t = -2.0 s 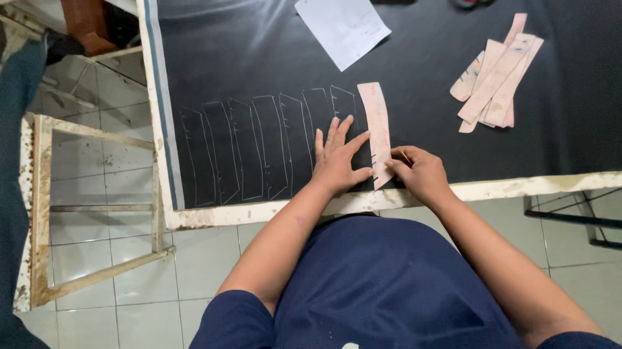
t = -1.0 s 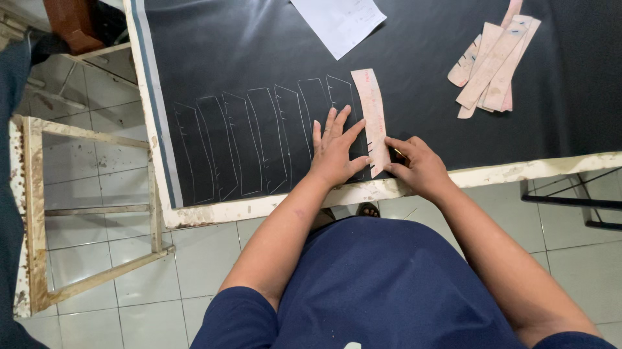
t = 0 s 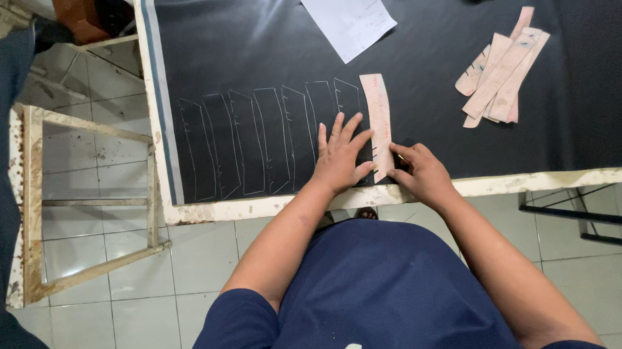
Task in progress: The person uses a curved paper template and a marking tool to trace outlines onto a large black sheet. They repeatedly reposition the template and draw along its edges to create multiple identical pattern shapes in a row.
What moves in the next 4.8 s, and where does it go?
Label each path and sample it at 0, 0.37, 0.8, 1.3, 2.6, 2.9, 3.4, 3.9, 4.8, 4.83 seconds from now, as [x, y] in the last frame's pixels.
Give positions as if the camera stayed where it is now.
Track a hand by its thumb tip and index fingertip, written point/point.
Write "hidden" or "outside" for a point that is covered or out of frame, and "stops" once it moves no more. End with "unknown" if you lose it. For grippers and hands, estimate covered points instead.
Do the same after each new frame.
curved pink notched paper template: [380, 127] [382, 126] [387, 118] [387, 115] [388, 127] stops
thin gold marking pen: [402, 159] [396, 121] [379, 139] [379, 139] [393, 78] [398, 107] [404, 171] [387, 185] [385, 174] [385, 172]
left hand: [375, 167]/[372, 131] [384, 164]/[377, 146] [390, 171]/[385, 158] [393, 165]/[385, 155] [392, 169]/[391, 159] [390, 166]/[392, 151] [377, 168]/[383, 157] [377, 169]/[384, 142] [377, 150]/[382, 149] [377, 150]/[382, 149]
right hand: [391, 173]/[392, 146] [398, 129]/[396, 125] [375, 136]/[379, 137] [374, 136]/[380, 136] [393, 73]/[395, 70] [400, 111]/[402, 110] [408, 177]/[409, 172] [390, 191]/[391, 187] [389, 176]/[390, 171] [389, 174]/[391, 170]

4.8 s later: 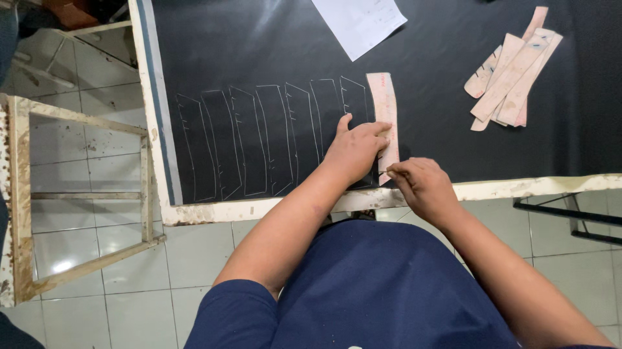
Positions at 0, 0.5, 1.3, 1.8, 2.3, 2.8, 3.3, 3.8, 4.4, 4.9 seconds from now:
curved pink notched paper template: [388, 126] [388, 126] [388, 126] [386, 124] [406, 136] [403, 126] stops
thin gold marking pen: [387, 172] [387, 157] [399, 143] [415, 158] [438, 160] [428, 155] stops
left hand: [379, 149]/[384, 148] [375, 144]/[384, 146] [369, 147]/[385, 142] [382, 149]/[373, 137] [391, 138]/[397, 105] [392, 162]/[390, 121] stops
right hand: [391, 174]/[393, 170] [392, 160]/[394, 156] [401, 143]/[401, 143] [410, 164]/[396, 160] [427, 162]/[423, 163] [410, 158]/[416, 147] [410, 161]/[417, 149] stops

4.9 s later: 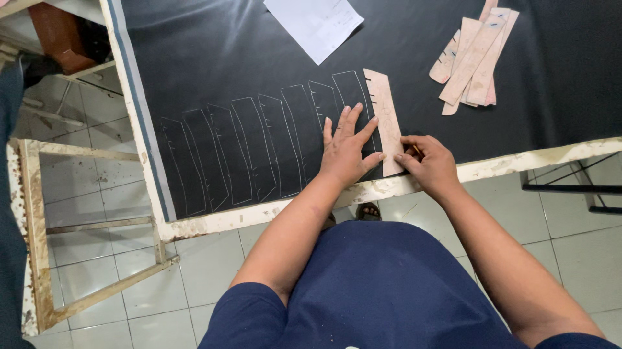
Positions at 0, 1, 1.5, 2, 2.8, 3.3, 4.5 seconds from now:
thin gold marking pen: [417, 149] [382, 128] [386, 102] [383, 95] [381, 79] [378, 70] [416, 172]
left hand: [382, 158]/[376, 119] [396, 165]/[392, 156] [398, 160]/[399, 149] [397, 159]/[399, 150] [400, 170]/[402, 150] [397, 163]/[403, 150] [389, 164]/[391, 147]
right hand: [397, 157]/[403, 142] [379, 129]/[384, 130] [386, 100]/[389, 98] [384, 92]/[387, 91] [383, 73]/[386, 71] [380, 66]/[381, 63] [418, 174]/[420, 171]

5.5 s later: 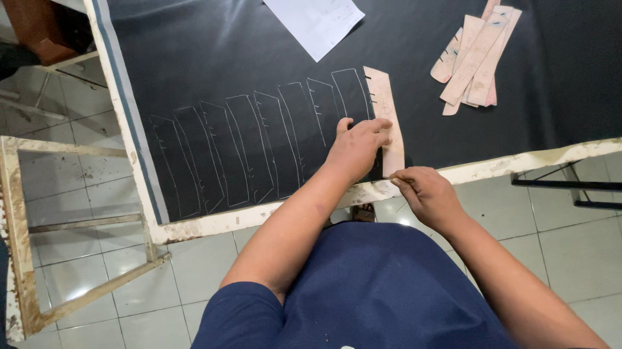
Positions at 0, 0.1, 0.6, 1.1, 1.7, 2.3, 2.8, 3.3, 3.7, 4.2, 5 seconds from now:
curved pink notched paper template: [388, 121] [388, 121] [388, 121] [376, 121] [381, 127] [380, 92] [398, 114] stops
thin gold marking pen: [391, 177] [391, 172] [420, 164] [458, 174] [423, 147] [412, 108] [409, 93] [426, 125] stops
left hand: [371, 147]/[387, 143] [373, 145]/[387, 143] [387, 165]/[385, 145] [377, 167]/[372, 145] [384, 171]/[375, 134] [362, 144]/[349, 116] [392, 154]/[383, 114] [397, 164]/[390, 115] stops
right hand: [396, 182]/[397, 177] [394, 175]/[395, 169] [426, 159]/[421, 165] [463, 180]/[452, 172] [430, 147]/[420, 142] [410, 104]/[401, 108] [399, 109]/[402, 97] [415, 161]/[412, 121] [415, 164]/[413, 123] stops

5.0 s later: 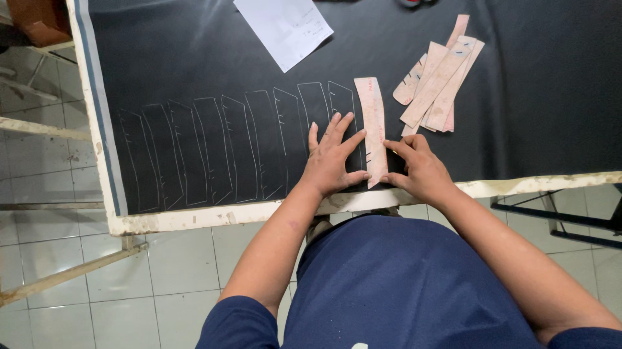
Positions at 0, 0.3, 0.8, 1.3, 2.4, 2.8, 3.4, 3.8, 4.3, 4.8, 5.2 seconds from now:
thin gold marking pen: [398, 146] [399, 146] [395, 144] [370, 127] [381, 76] [388, 86] [398, 173] [393, 182] [381, 190] [380, 177] [381, 162]
left hand: [367, 178]/[365, 132] [366, 179]/[368, 140] [366, 182]/[371, 147] [383, 160]/[379, 141] [390, 162]/[386, 152] [383, 161]/[382, 153] [381, 173]/[380, 145] [380, 173]/[382, 142] [377, 162]/[383, 142] [374, 154]/[383, 145] [372, 146]/[383, 143]
right hand: [383, 181]/[386, 142] [383, 182]/[386, 142] [388, 152]/[390, 140] [367, 125]/[371, 125] [380, 73]/[381, 69] [390, 87]/[391, 83] [402, 178]/[401, 174] [397, 188]/[395, 182] [386, 195]/[383, 188] [383, 180]/[384, 175] [386, 164]/[387, 160]

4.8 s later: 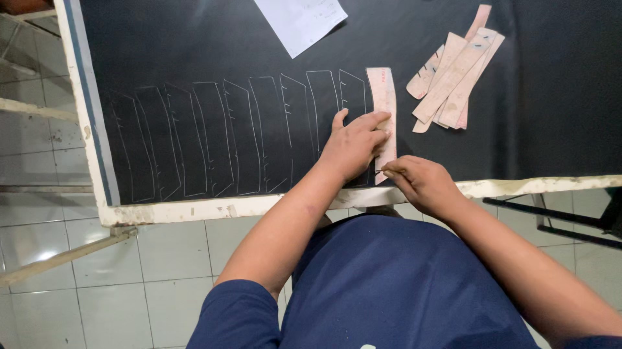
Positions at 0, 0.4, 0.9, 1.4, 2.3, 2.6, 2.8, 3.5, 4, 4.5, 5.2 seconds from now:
curved pink notched paper template: [386, 123] [387, 123] [387, 123] [380, 123] [367, 130] [393, 113] [400, 117] [400, 128] stops
thin gold marking pen: [384, 172] [385, 156] [383, 141] [415, 126] [395, 132] [400, 135] [404, 138] [423, 150] [425, 151] [426, 156] [425, 158]
pile of pink paper templates: [454, 77] [454, 77] [454, 77] [457, 77] outside stops
left hand: [378, 147]/[387, 138] [376, 139]/[387, 136] [371, 139]/[385, 134] [382, 167]/[395, 145] [373, 134]/[358, 122] [381, 132]/[381, 127] [397, 123]/[404, 117] [390, 164]/[390, 123] stops
right hand: [387, 174]/[387, 170] [391, 158]/[391, 154] [386, 146]/[386, 141] [413, 143]/[406, 123] [387, 131]/[381, 127] [402, 127]/[391, 134] [428, 133]/[415, 143] [407, 152]/[415, 140] [407, 155]/[413, 142] [406, 159]/[410, 141] [406, 160]/[410, 141]

